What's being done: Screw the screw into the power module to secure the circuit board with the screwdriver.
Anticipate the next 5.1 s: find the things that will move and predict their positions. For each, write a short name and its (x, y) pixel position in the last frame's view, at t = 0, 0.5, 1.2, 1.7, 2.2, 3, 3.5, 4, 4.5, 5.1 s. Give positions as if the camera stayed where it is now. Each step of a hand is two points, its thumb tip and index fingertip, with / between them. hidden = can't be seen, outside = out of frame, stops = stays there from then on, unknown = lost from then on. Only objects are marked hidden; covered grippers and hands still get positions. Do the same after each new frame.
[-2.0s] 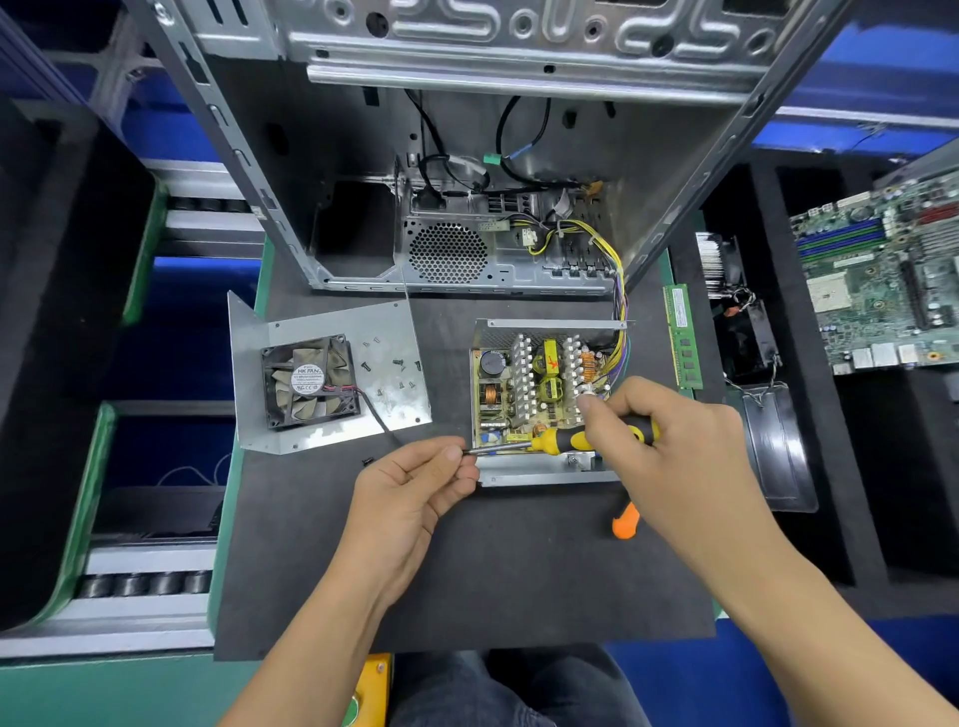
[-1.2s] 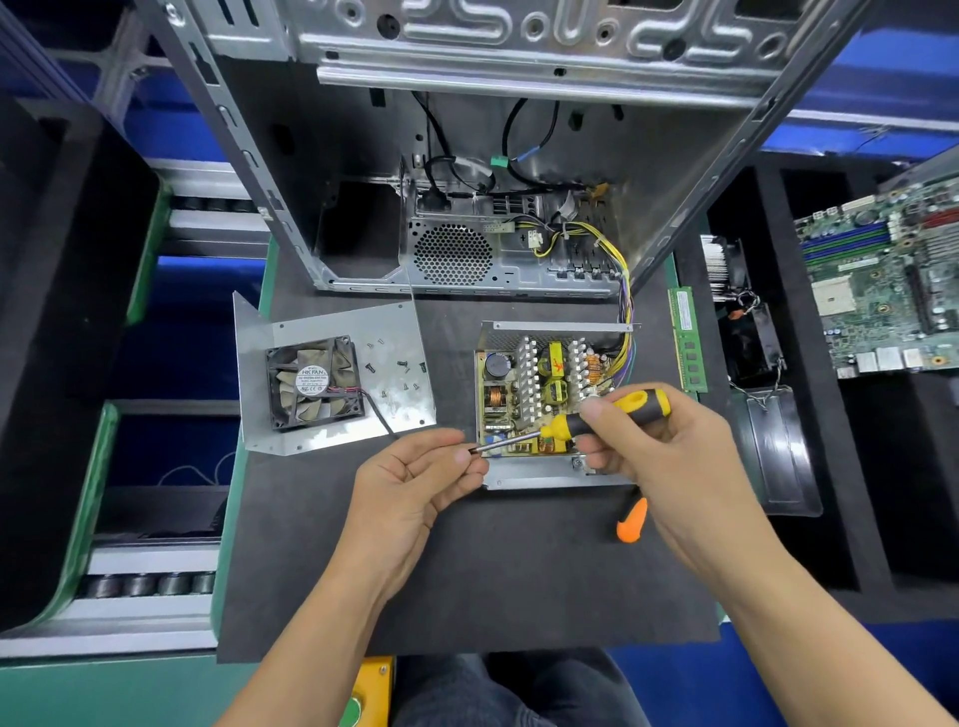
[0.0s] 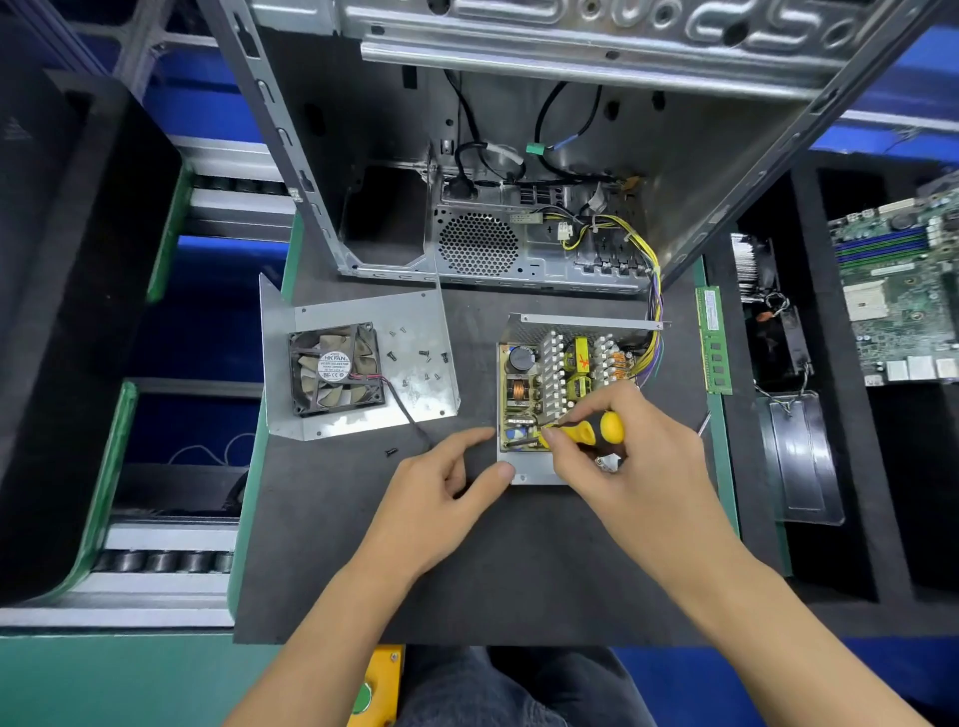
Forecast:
yellow and black screwdriver: (577, 433) (554, 434) (542, 425) hidden hidden hidden (505, 431) hidden hidden hidden
left hand: (501, 467)/(498, 431) (529, 499)/(518, 439) (524, 496)/(517, 437) (526, 492)/(516, 437) (514, 485)/(502, 427) (509, 477)/(502, 431) (444, 476)/(460, 456) (442, 460)/(459, 455) (457, 460)/(470, 458) (460, 459)/(467, 450)
right hand: (546, 436)/(575, 425) (524, 442)/(542, 426) (512, 435)/(530, 406) (526, 457)/(533, 419) (563, 434)/(548, 422) (510, 414)/(525, 405) (500, 437)/(506, 398) (518, 419)/(533, 411) (490, 437)/(542, 406) (511, 416)/(546, 398)

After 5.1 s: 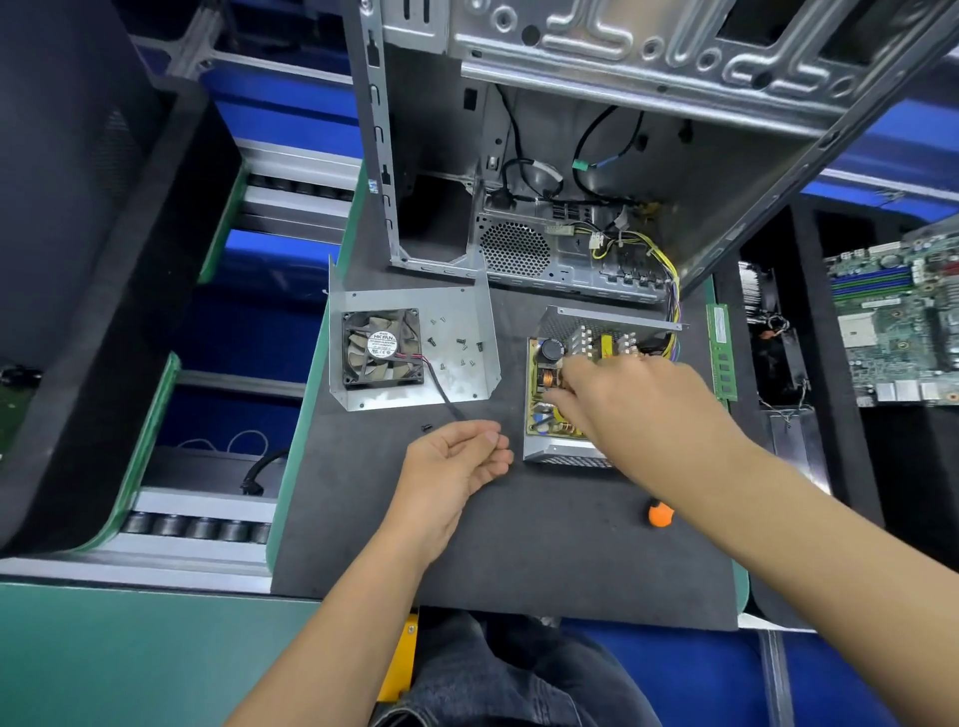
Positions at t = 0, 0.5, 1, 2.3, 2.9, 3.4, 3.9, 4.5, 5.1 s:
yellow and black screwdriver: hidden (566, 399) hidden (622, 416) (622, 407) (624, 390) (637, 298) (586, 297) (567, 305)
small black screw: hidden hidden hidden (518, 405) (520, 398) (535, 394) (555, 317) hidden hidden
left hand: (492, 437)/(497, 430) (494, 434)/(499, 427) (497, 434)/(503, 427) (510, 408)/(521, 404) (513, 403)/(520, 396) (531, 402)/(535, 390) (493, 444)/(512, 423) (492, 436)/(510, 424) (494, 436)/(512, 423)
right hand: (552, 387)/(581, 377) (560, 408)/(565, 392) (581, 395)/(574, 382) (638, 397)/(647, 403) (639, 398)/(652, 399) (651, 374)/(650, 379) (648, 285)/(659, 282) (581, 294)/(594, 292) (561, 306)/(575, 300)

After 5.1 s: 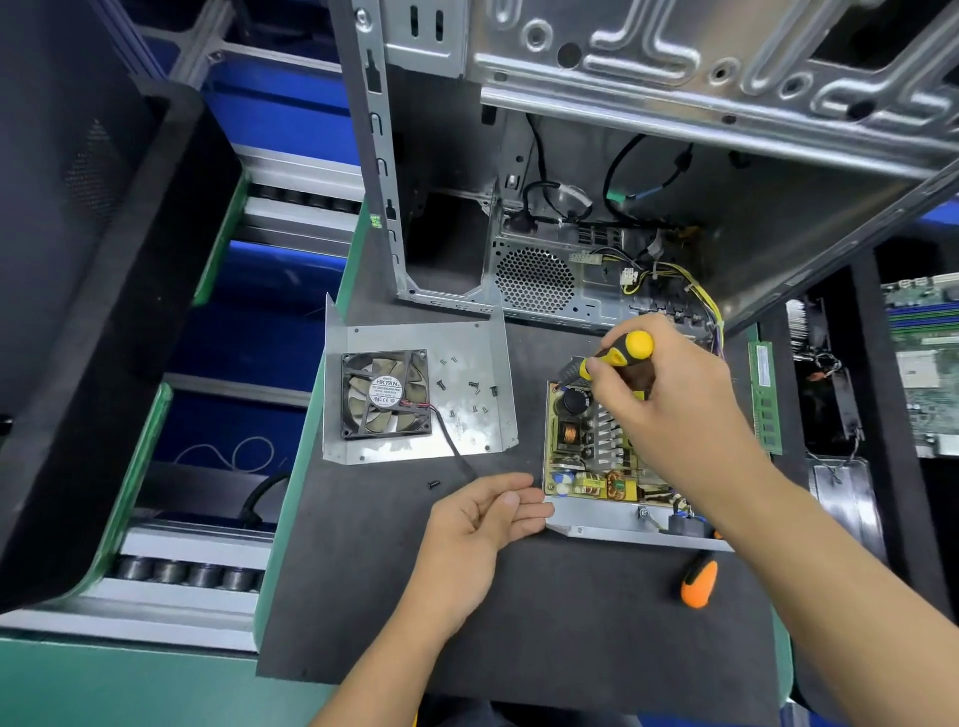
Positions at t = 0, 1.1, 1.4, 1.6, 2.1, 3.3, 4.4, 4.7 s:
yellow and black screwdriver: (599, 363) (582, 362) (581, 372) (588, 367) (578, 371) (580, 376) (591, 373) (595, 372)
right hand: (591, 362)/(609, 359) (571, 331)/(593, 325) (587, 346)/(594, 333) (595, 359)/(579, 343) (603, 355)/(580, 348) (609, 375)/(583, 349) (602, 373)/(593, 360) (603, 371)/(597, 354)

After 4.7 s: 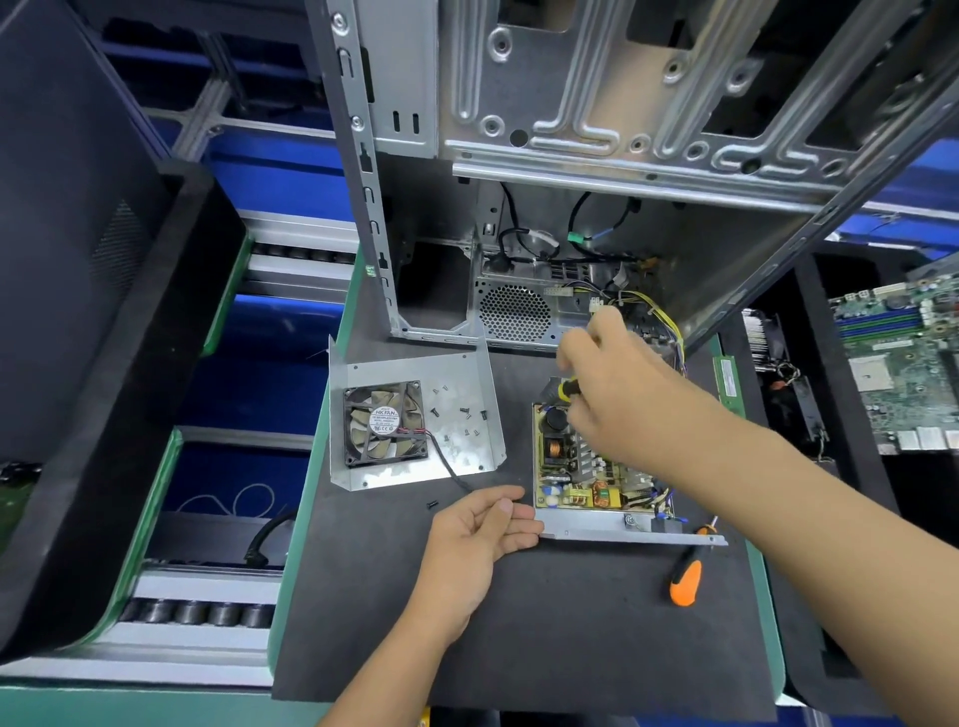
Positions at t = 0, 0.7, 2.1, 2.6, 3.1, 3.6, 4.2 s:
yellow and black screwdriver: (568, 388) (563, 396) (645, 492) (642, 496) (634, 499) (632, 498) (679, 476)
small black screw: hidden hidden (535, 480) (531, 483) (521, 484) (520, 483) (572, 478)
left hand: (504, 503)/(522, 492) (504, 502)/(522, 493) (517, 490)/(528, 477) (523, 487)/(537, 480) (512, 487)/(526, 478) (515, 488)/(520, 477) (556, 482)/(559, 463)
right hand: (575, 387)/(569, 372) (555, 372)/(589, 370) (679, 465)/(676, 487) (671, 466)/(673, 491) (659, 476)/(665, 497) (650, 492)/(663, 495) (722, 459)/(708, 468)

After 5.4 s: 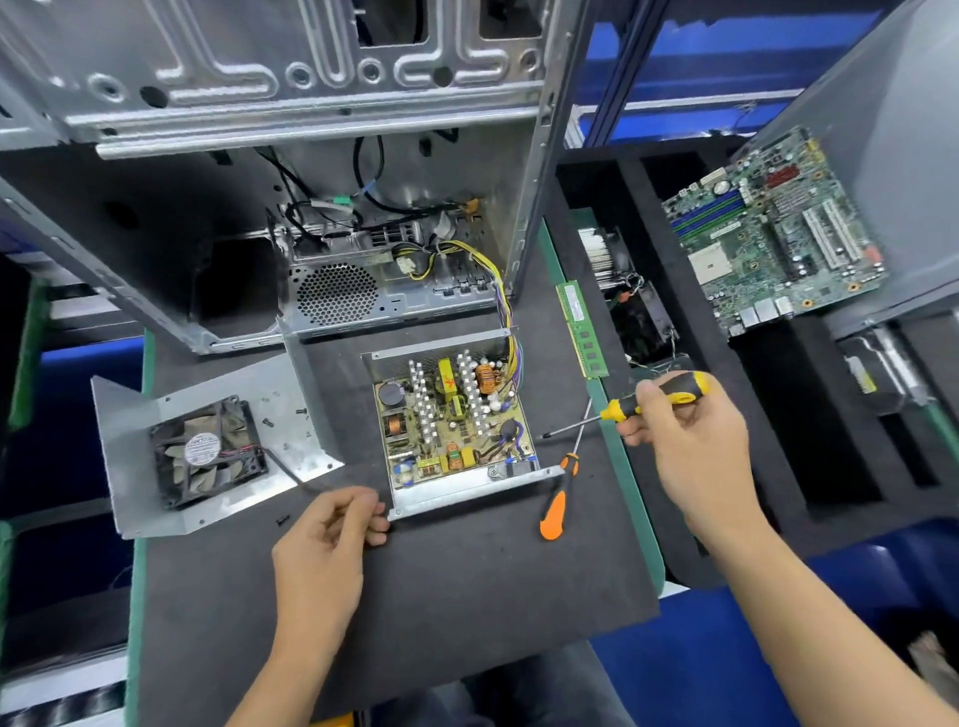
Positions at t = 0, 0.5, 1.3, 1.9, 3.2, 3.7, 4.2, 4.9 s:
yellow and black screwdriver: (623, 408) (612, 416) (591, 413) (567, 417) stops
right hand: (646, 383)/(652, 396) (626, 392)/(633, 404) (589, 401)/(608, 396) (557, 389)/(579, 389) (591, 420)/(559, 410) (599, 421)/(564, 427) (552, 416)/(548, 407) (543, 384)/(599, 397)

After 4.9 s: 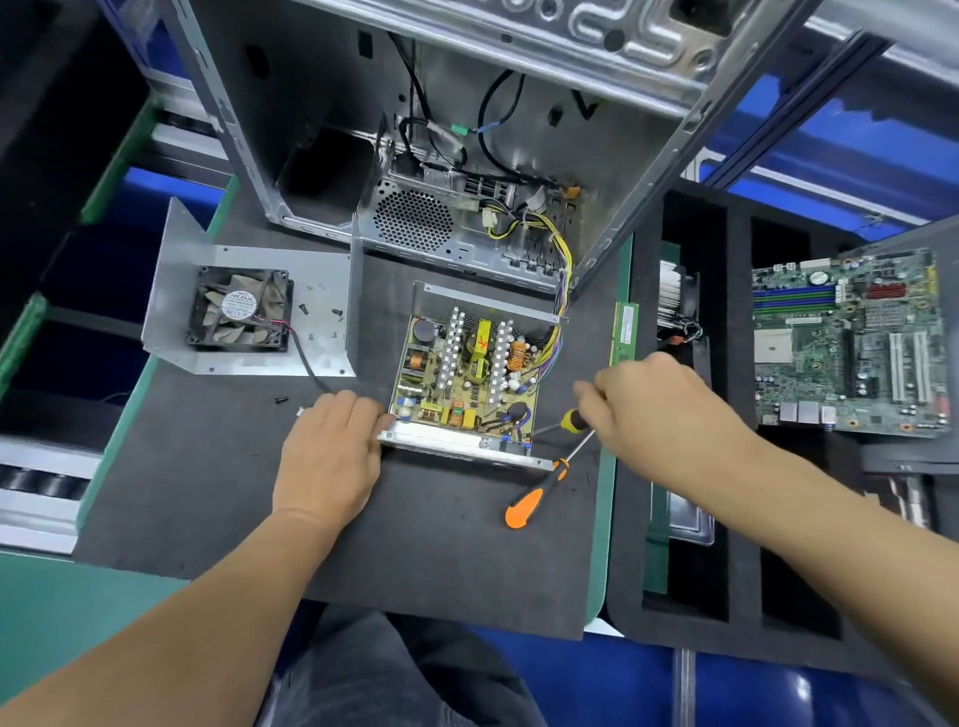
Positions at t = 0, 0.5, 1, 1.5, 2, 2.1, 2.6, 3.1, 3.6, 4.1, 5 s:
yellow and black screwdriver: (574, 421) (571, 421) (568, 431) (568, 421) (560, 425) (562, 425) (565, 435) (574, 432) (579, 433) (602, 425) (586, 412)
left hand: (377, 415)/(366, 430) (377, 402)/(366, 426) (383, 401)/(366, 423) (386, 401)/(367, 421) (378, 408)/(366, 423) (378, 410)/(366, 424) (375, 415)/(366, 426) (370, 430)/(368, 431) (366, 403)/(373, 397) (426, 363)/(442, 346) (463, 364)/(482, 353)
right hand: (572, 380)/(619, 415) (563, 391)/(601, 422) (564, 429)/(588, 414) (573, 418)/(577, 402) (589, 428)/(574, 420) (595, 424)/(589, 421) (566, 406)/(597, 428) (559, 405)/(596, 419) (567, 406)/(597, 415) (555, 404)/(593, 416) (616, 397)/(622, 418)

